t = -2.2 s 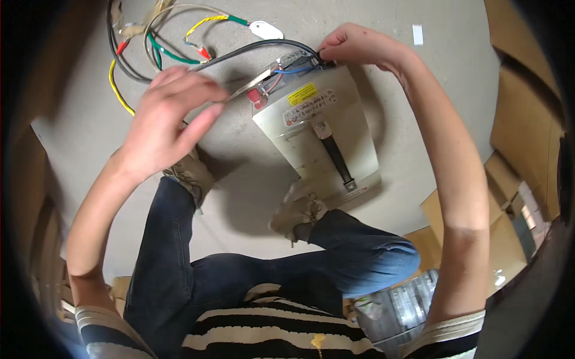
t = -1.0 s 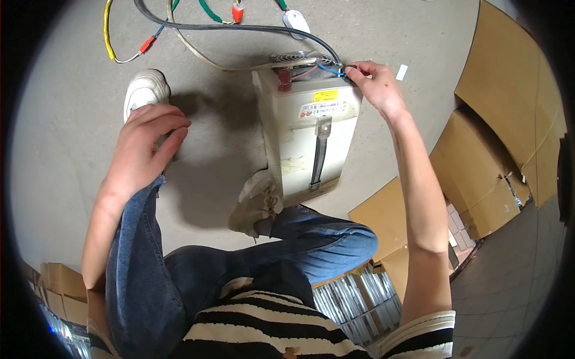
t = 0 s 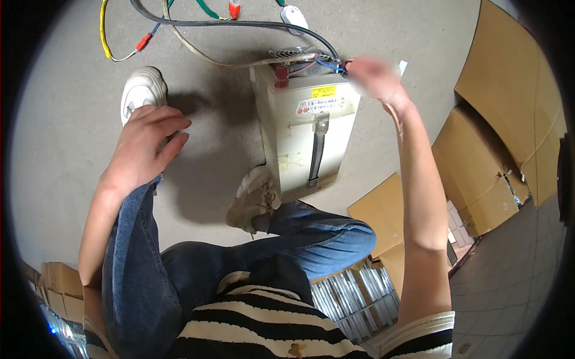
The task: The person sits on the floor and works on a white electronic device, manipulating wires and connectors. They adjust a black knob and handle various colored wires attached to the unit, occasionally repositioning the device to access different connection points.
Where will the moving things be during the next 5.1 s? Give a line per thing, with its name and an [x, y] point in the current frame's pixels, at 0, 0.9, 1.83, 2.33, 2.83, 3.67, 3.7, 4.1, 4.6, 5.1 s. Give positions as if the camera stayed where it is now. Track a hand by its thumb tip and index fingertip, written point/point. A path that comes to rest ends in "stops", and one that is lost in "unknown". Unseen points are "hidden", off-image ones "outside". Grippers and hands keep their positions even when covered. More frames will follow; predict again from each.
left hand: [177, 140]/[182, 125] [240, 76]/[246, 62] [272, 73]/[267, 70] [273, 75]/[266, 72] [271, 75]/[264, 73] [269, 77]/[264, 76] [269, 77]/[264, 76] [271, 77]/[264, 76] [271, 78]/[266, 74] [320, 58]/[319, 55]
right hand: [345, 66]/[342, 65] [344, 66]/[339, 68] [346, 63]/[351, 61] [348, 65]/[340, 65] [345, 64]/[344, 63] [346, 63]/[338, 63] [347, 63]/[338, 63] [346, 63]/[343, 61] [352, 64]/[352, 60] [322, 139]/[328, 129]

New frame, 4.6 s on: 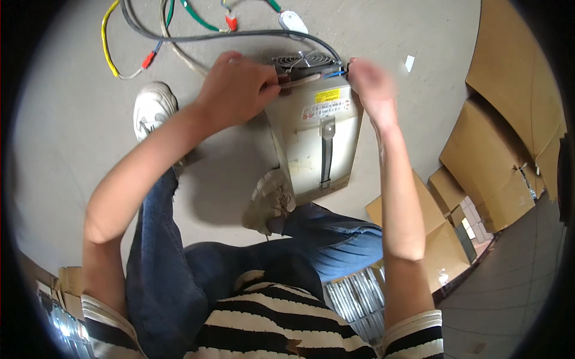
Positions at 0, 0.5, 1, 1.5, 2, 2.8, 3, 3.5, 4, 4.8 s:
white metal electronic unit with black strap handle: [317, 132] [328, 129] [330, 131] [328, 131] [325, 125] [324, 125] [323, 127] stops
left hand: [272, 89]/[268, 85] [319, 66]/[318, 62] [343, 55]/[339, 55] [341, 56]/[337, 57] [338, 61]/[337, 62] [336, 66]/[342, 66] [336, 65]/[339, 65] [338, 66]/[339, 65] [341, 66]/[339, 62] [336, 68]/[335, 63]
right hand: [355, 66]/[355, 61] [330, 144]/[335, 134] [321, 143]/[329, 133] [318, 144]/[327, 134] [318, 147]/[326, 137] stops

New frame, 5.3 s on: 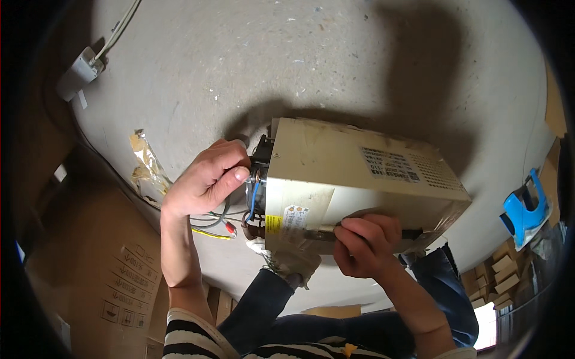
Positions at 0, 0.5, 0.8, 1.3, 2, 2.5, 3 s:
left hand: [250, 176]/[239, 173] [251, 183]/[252, 163] [251, 183]/[255, 160] [252, 178]/[254, 159] [255, 184]/[254, 163] [244, 182]/[257, 166] [251, 182]/[260, 162]

